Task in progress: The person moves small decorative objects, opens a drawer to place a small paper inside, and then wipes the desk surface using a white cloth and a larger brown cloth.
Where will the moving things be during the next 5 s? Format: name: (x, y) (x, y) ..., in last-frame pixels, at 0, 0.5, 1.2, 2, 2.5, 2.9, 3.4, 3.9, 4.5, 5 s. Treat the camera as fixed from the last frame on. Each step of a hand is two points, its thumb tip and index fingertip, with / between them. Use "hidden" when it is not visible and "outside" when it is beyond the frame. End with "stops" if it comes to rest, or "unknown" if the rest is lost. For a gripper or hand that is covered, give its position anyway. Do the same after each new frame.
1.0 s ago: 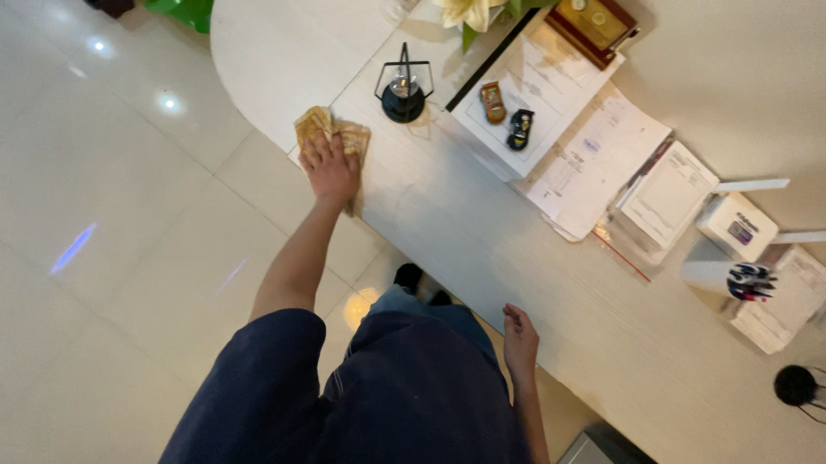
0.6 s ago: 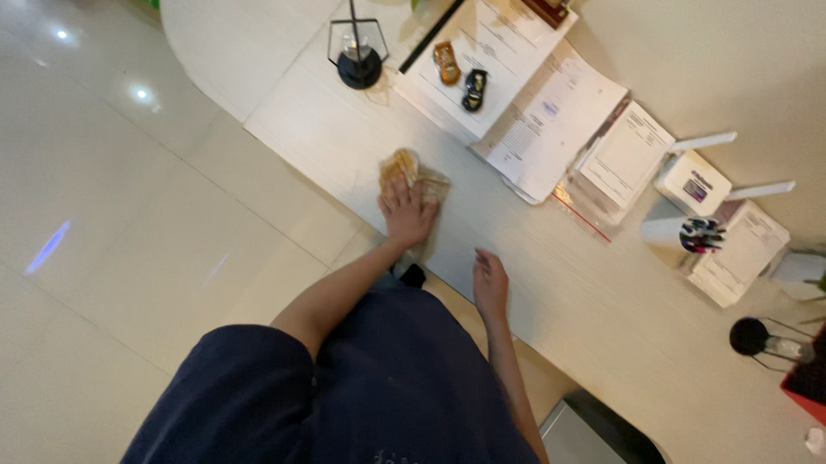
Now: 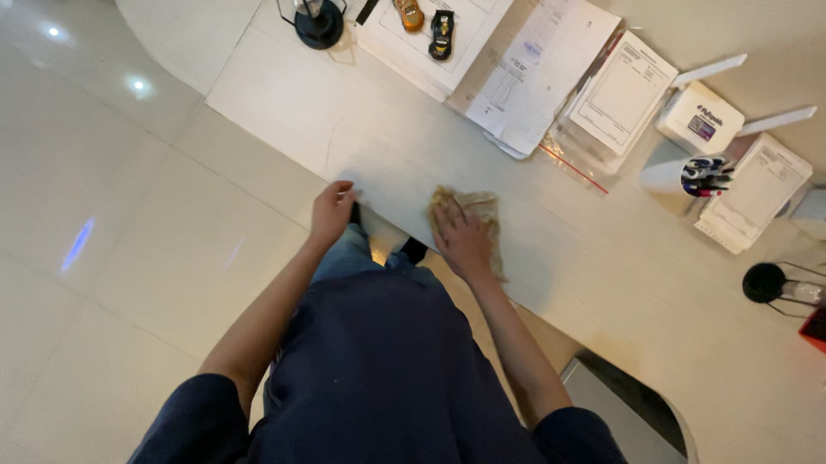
brown cloth: (469, 226) (462, 163) (437, 183) (426, 161) (345, 150) (438, 133) (313, 95) (337, 41) (380, 29) (346, 84)
small black lantern: (316, 17) (316, 17) (316, 17) (318, 16) (290, 4) outside outside outside outside outside
left hand: (350, 193)/(348, 184) (341, 157)/(345, 142) (294, 69)/(292, 47) (323, 1)/outside outside outside outside outside outside outside
right hand: (434, 235)/(438, 207) (431, 160)/(452, 135) (410, 184)/(435, 169) (397, 171)/(417, 149) (325, 169)/(328, 142) (414, 128)/(443, 116) (288, 108)/(302, 83) (308, 53)/(328, 29) (357, 25)/(385, 17) (315, 89)/(339, 70)

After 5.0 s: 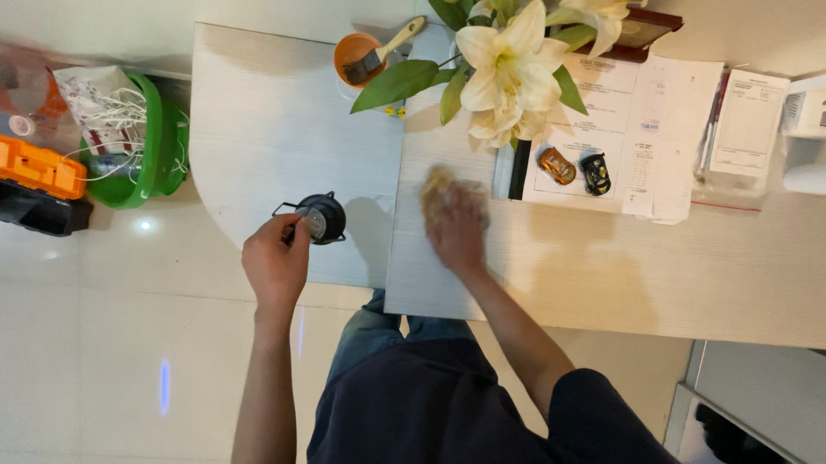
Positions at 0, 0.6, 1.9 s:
brown cloth: (453, 201) (410, 228) (553, 241)
small black lantern: (316, 219) (364, 171) (475, 203)
left hand: (304, 219)/(297, 218) (371, 165)/(367, 166) (481, 192)/(474, 193)
right hand: (428, 222)/(437, 190) (390, 254)/(396, 222) (520, 254)/(544, 229)

